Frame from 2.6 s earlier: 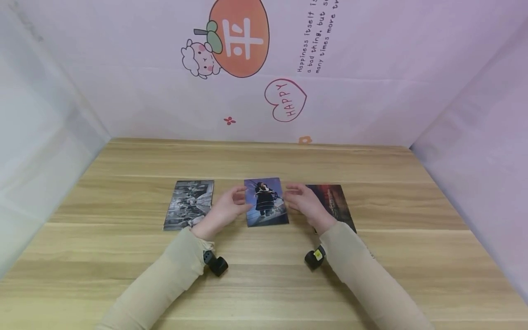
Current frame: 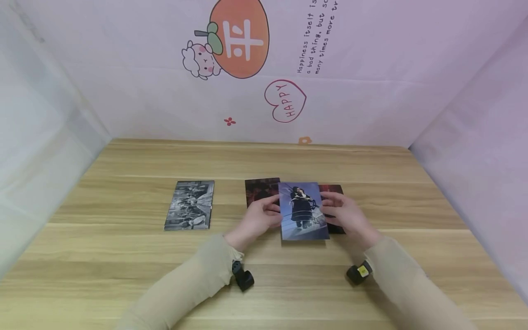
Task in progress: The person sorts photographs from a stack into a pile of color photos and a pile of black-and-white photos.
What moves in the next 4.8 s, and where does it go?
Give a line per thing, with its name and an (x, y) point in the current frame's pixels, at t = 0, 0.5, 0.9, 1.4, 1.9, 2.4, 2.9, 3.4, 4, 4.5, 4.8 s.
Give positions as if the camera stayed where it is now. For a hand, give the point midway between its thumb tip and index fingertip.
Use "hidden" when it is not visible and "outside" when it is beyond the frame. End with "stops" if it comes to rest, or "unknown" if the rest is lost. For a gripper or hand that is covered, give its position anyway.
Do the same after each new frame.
blue-purple photo of a figure in black: (302, 211) (325, 208) (330, 207) stops
left hand: (287, 206) (311, 203) (317, 204) (318, 205) (318, 205) (317, 205) (317, 204) (316, 202) (303, 198) (284, 193) (270, 187)
right hand: (325, 201) (347, 199) (351, 199) (349, 200) (349, 200) (348, 201) (350, 199) (347, 194) (327, 190) (310, 189) (304, 187)

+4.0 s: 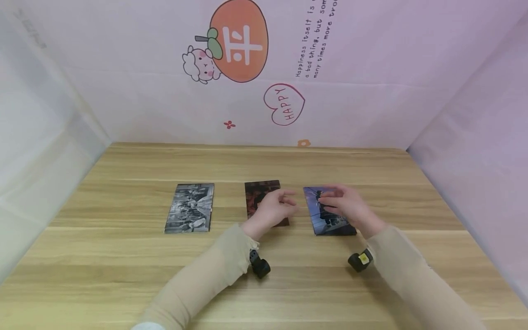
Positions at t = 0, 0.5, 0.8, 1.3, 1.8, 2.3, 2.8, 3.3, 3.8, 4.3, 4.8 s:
dark red and brown photo: (265, 203) (265, 203) (265, 203) (265, 203) (265, 203) (266, 203) (267, 200) (276, 202) (295, 204) (316, 207) (329, 208)
left hand: (302, 200) (284, 195) (269, 189) (253, 190) (250, 191) (253, 192) (254, 194) (263, 198) (280, 199) (300, 203) (315, 203)
right hand: (326, 192) (310, 191) (303, 189) (298, 187) (291, 187) (288, 190) (290, 189) (299, 191) (317, 193) (337, 197) (349, 200)

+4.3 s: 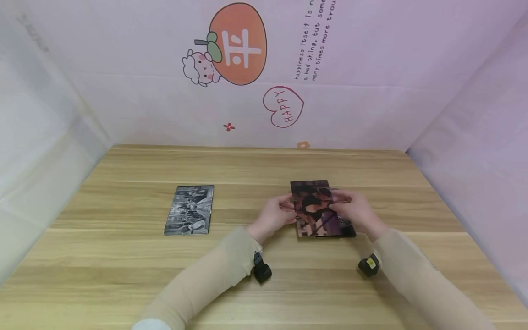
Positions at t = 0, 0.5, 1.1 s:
dark red and brown photo: (314, 208) (328, 209) (330, 211)
left hand: (299, 204) (314, 205) (316, 206)
right hand: (336, 198) (348, 202) (349, 203)

